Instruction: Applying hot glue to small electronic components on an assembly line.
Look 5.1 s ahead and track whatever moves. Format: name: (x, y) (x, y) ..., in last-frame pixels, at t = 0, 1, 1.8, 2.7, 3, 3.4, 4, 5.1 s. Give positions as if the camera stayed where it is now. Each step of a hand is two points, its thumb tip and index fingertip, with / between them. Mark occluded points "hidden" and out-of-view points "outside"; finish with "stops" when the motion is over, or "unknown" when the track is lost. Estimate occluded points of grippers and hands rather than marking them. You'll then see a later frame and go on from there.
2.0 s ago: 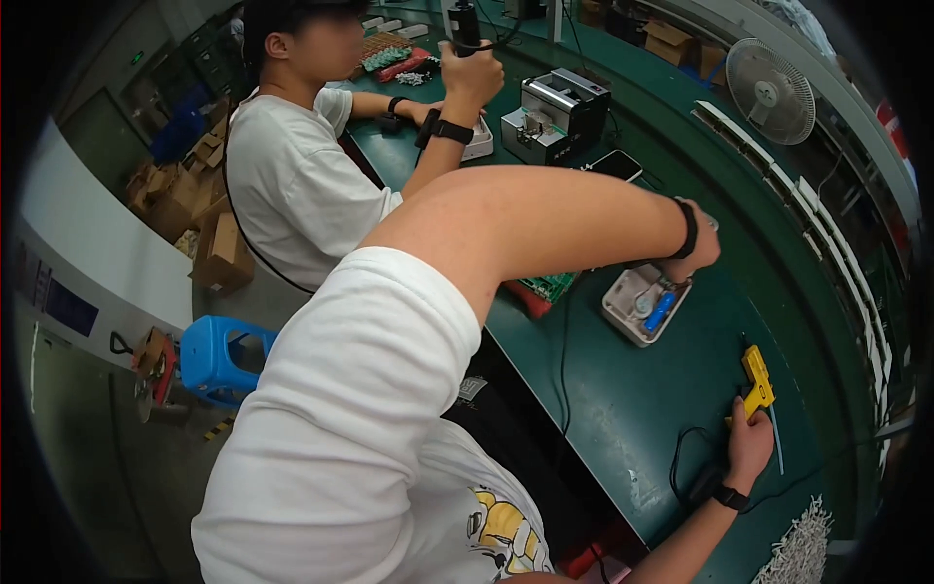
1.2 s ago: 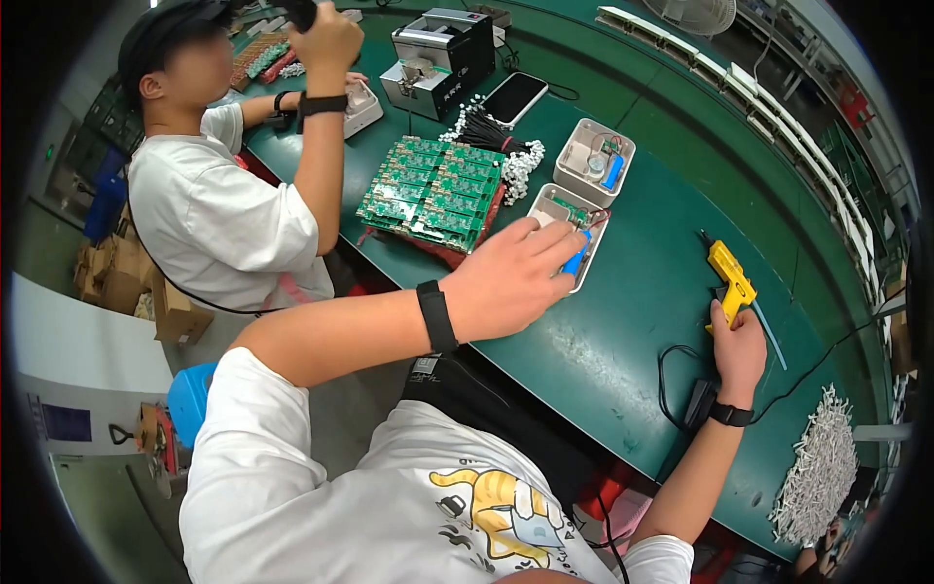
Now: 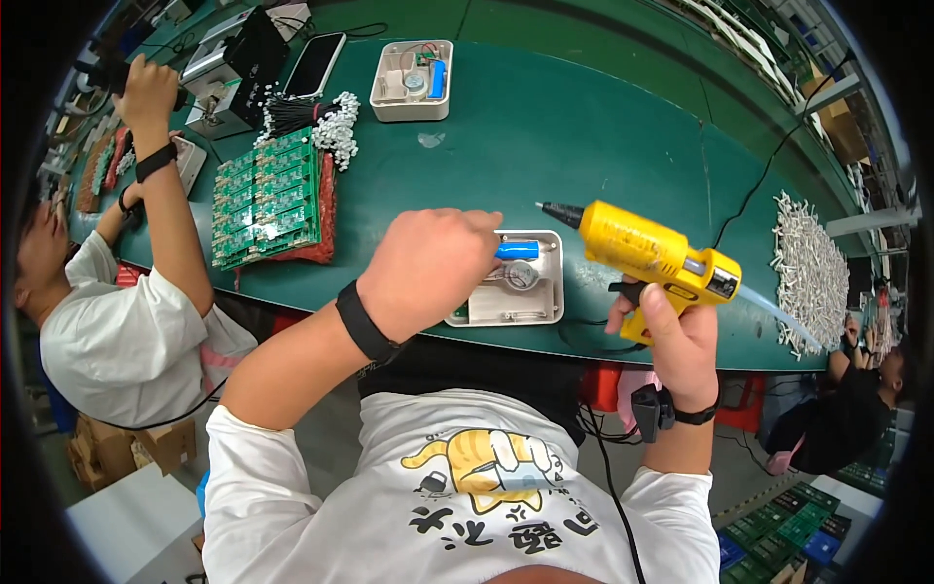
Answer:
yellow hot glue gun: (657, 257) (591, 272) (624, 269) (637, 285) (634, 272) (633, 272) (638, 287) (628, 277)
white plastic housing with electronics: (505, 277) (501, 262) (498, 267) (511, 267) (512, 270) (514, 270) (511, 271) (521, 263)
blue cylindrical battery: (512, 250) (479, 195) (492, 220) (514, 236) (517, 241) (518, 239) (515, 239) (522, 234)
left hand: (488, 260)/(473, 253) (492, 232)/(482, 217) (496, 240)/(495, 217) (511, 264)/(506, 243) (500, 250)/(494, 239) (501, 244)/(505, 232) (497, 245)/(505, 232) (461, 255)/(477, 223)
right hand: (652, 287)/(639, 250) (579, 299)/(576, 288) (606, 293)/(601, 296) (620, 306)/(617, 317) (619, 293)/(612, 301) (617, 293)/(613, 302) (619, 310)/(616, 310) (618, 301)/(609, 287)

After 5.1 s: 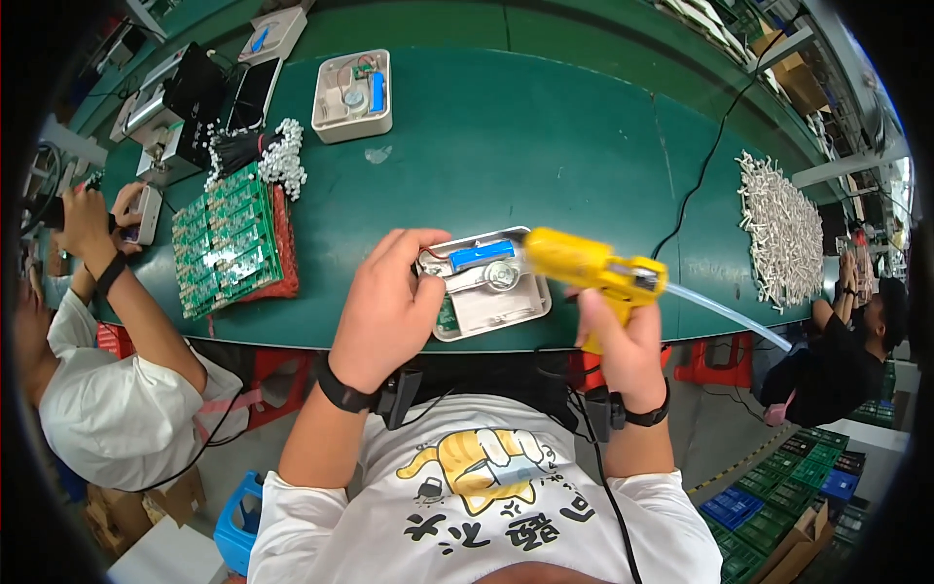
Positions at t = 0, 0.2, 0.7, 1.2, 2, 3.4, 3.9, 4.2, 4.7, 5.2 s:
yellow hot glue gun: (598, 267) (684, 252) (673, 252) (672, 252) (663, 253) (601, 278) (598, 279) (607, 276) (599, 269) (602, 283)
white plastic housing with electronics: (485, 283) (522, 174) (627, 30) stops
white plastic housing with electronics: (352, 95) (352, 95) (358, 81) (407, 112) (493, 280) (499, 294) (502, 294) (502, 293) (490, 292) (490, 292)
blue cylindrical battery: (482, 254) (508, 148) (609, 18) stops
blue cylindrical battery: (376, 92) (376, 92) (386, 93) (397, 95) (499, 251) (509, 256) (505, 261) (504, 261) (498, 261) (496, 261)
left hand: (427, 269)/(438, 234) (461, 162)/(465, 141) (426, 106)/(395, 70) (426, 163)/(401, 101) (464, 265)/(450, 253) (468, 265)/(469, 250) (471, 266)/(474, 249) (467, 266)/(469, 252) (465, 255)/(462, 242) (461, 256)/(467, 240)
right hand: (591, 293)/(580, 279) (666, 270)/(648, 260) (668, 270)/(648, 259) (666, 267)/(648, 257) (656, 270)/(638, 259) (591, 303)/(587, 303) (589, 304)/(587, 310) (598, 299)/(588, 305) (589, 294)/(584, 301) (592, 306)/(589, 312)

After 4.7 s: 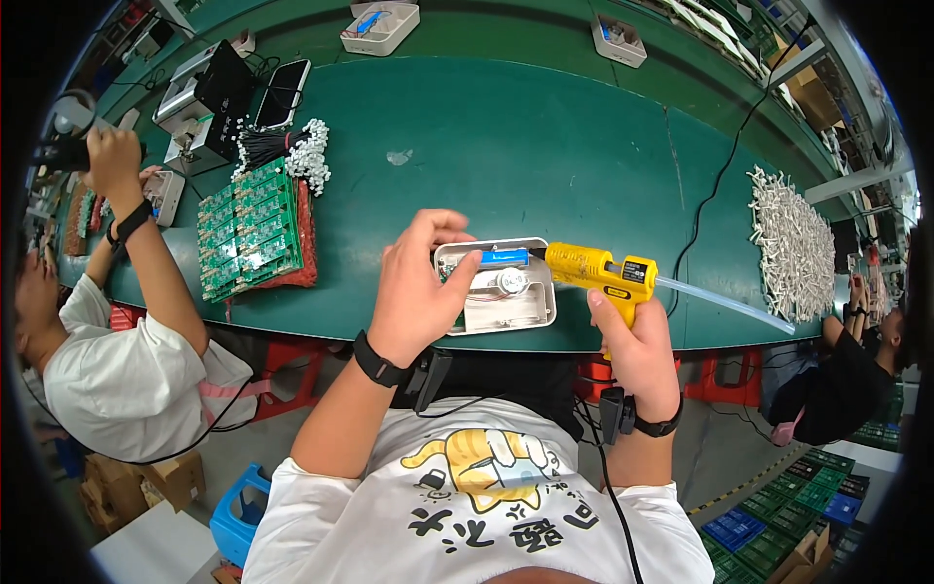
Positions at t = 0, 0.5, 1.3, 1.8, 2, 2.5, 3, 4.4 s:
yellow hot glue gun: (603, 272) (605, 285) (561, 271) (686, 261) (683, 265) (673, 262) (684, 258) (621, 301)
white plastic housing with electronics: (495, 286) (494, 287) (492, 285) (522, 190) (538, 86) (585, 28) stops
white plastic housing with electronics: (379, 28) (379, 28) (379, 28) (379, 28) (379, 28) (444, 8) (562, 197) (548, 312)
blue cylindrical battery: (504, 257) (501, 256) (479, 255) (512, 167) (521, 72) (568, 19) (568, 19) hidden
blue cylindrical battery: (368, 22) (368, 22) (368, 22) (368, 22) (368, 22) (425, 4) (558, 169) (519, 236)
left hand: (475, 255)/(473, 243) (471, 256)/(478, 242) (455, 280)/(478, 241) (512, 246)/(479, 159) (538, 122)/(492, 72) (436, 53)/(427, 29) (510, 233)/(500, 213) (485, 253)/(471, 235)
right hand: (593, 295)/(588, 304) (594, 307)/(592, 314) (551, 299)/(551, 285) (671, 279)/(654, 274) (676, 281)/(659, 274) (665, 278)/(650, 269) (676, 274)/(659, 267) (605, 328)/(595, 305)

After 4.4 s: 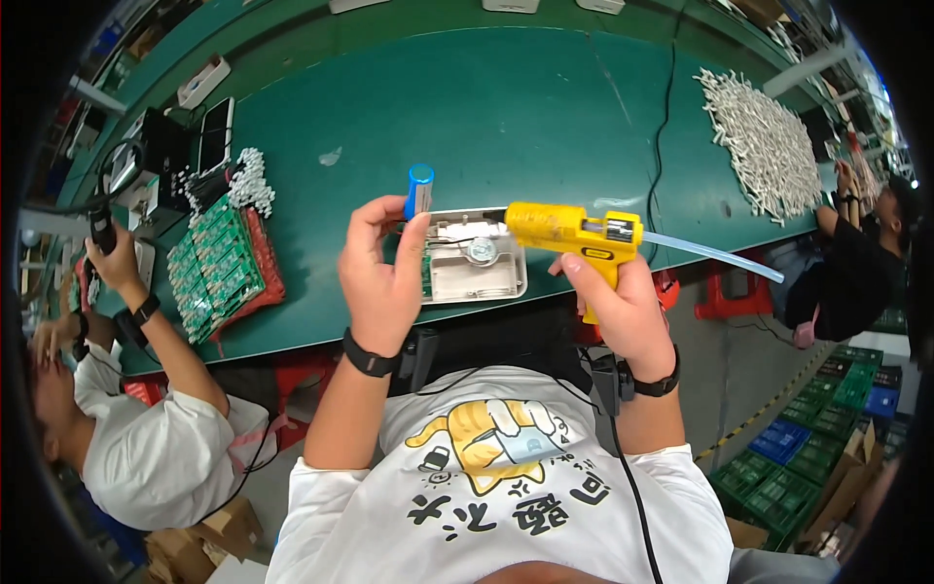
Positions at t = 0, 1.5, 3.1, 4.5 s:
yellow hot glue gun: (578, 231) (588, 234) (536, 229) (672, 208)
white plastic housing with electronics: (470, 257) (459, 253) (468, 256) outside
white plastic housing with electronics: (358, 4) hidden hidden outside
blue cylindrical battery: (419, 191) (466, 224) (457, 228) outside
left hand: (426, 221)/(410, 209) (452, 232)/(454, 209) (426, 244)/(448, 212) (404, 7)/outside
right hand: (568, 261)/(554, 242) (579, 260)/(577, 262) (522, 263)/(521, 245) (661, 221)/(647, 212)

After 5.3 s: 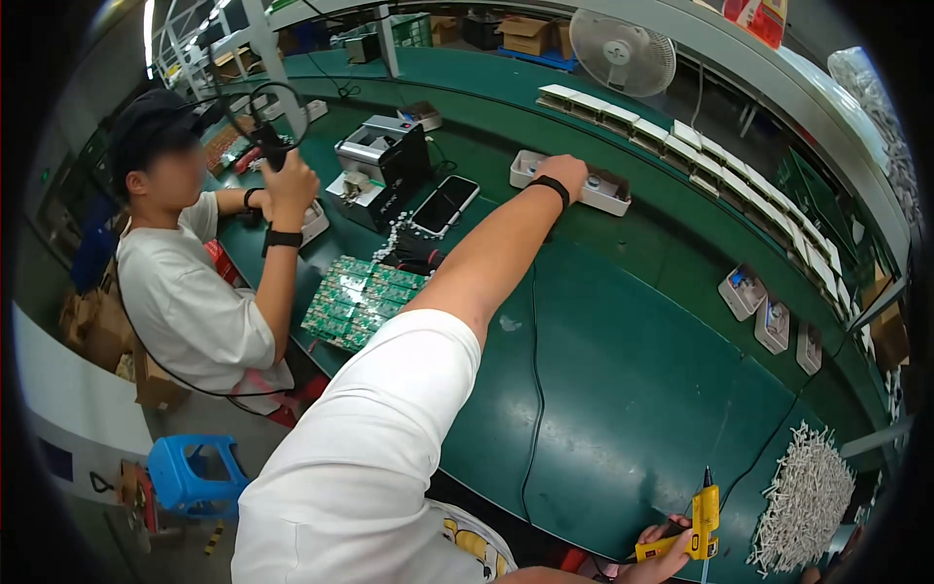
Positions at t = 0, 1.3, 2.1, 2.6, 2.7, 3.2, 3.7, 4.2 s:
yellow hot glue gun: (703, 523) (668, 485) (668, 485) (668, 485) (668, 485) (685, 485) (673, 531) (638, 541)
white plastic housing with electronics: (601, 190) (554, 354) (554, 354) (554, 354) (554, 354) (564, 397) (539, 483) (533, 488)
white plastic housing with electronics: (531, 171) (502, 297) stops
blue cylindrical battery: hidden (538, 368) (538, 368) (538, 368) (538, 368) (553, 385) (559, 475) (559, 478)
left hand: (577, 195)/(571, 183) (468, 440)/(498, 407) (476, 451)/(501, 425) (471, 447)/(495, 422) (478, 433)/(497, 403) (522, 442)/(538, 399) (520, 491)/(548, 457) (535, 468)/(546, 456)
right hand: (691, 529)/(689, 518) outside (642, 526)/(648, 522) outside outside (659, 518)/(667, 515) (635, 546)/(649, 522) (614, 550)/(618, 530)

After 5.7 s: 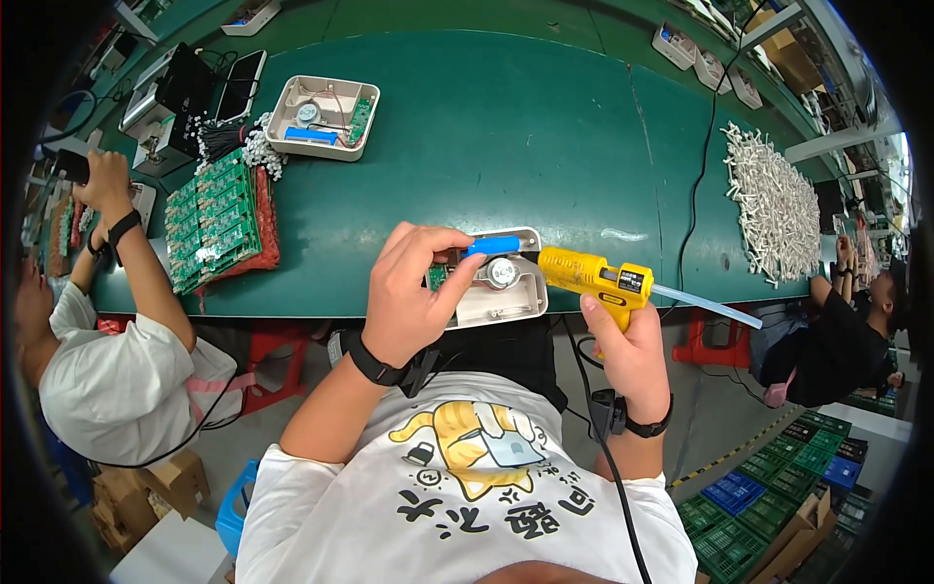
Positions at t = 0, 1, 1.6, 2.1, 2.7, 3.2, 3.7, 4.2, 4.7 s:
yellow hot glue gun: (598, 277) (598, 285) (546, 279) (553, 272) (660, 240) (664, 243) (664, 240) (663, 237) (641, 247)
white plastic housing with electronics: (490, 279) (487, 282) (487, 281) (499, 280) (512, 66) outside stops
white plastic housing with electronics: (323, 117) (323, 117) (323, 117) (323, 117) (323, 117) (323, 117) (420, 153) (454, 242) (465, 266)
blue cylindrical battery: (493, 245) (496, 251) (490, 251) (488, 249) (497, 49) outside stops
blue cylindrical battery: (311, 136) (311, 136) (311, 136) (311, 136) (311, 136) (311, 136) (404, 136) (465, 219) (479, 242)
left hand: (474, 262)/(466, 245) (464, 249)/(469, 234) (445, 265)/(476, 228) (431, 264)/(461, 232) (473, 57)/(467, 48) (422, 100)/(410, 67) (372, 196)/(372, 179) (443, 264)/(441, 202) (450, 244)/(448, 233)
right hand: (585, 300)/(583, 295) (587, 308)/(584, 300) (534, 308)/(534, 290) (550, 298)/(545, 276) (647, 253)/(633, 242) (648, 253)/(640, 239) (651, 253)/(639, 240) (653, 251)/(639, 240) (629, 266)/(613, 253)

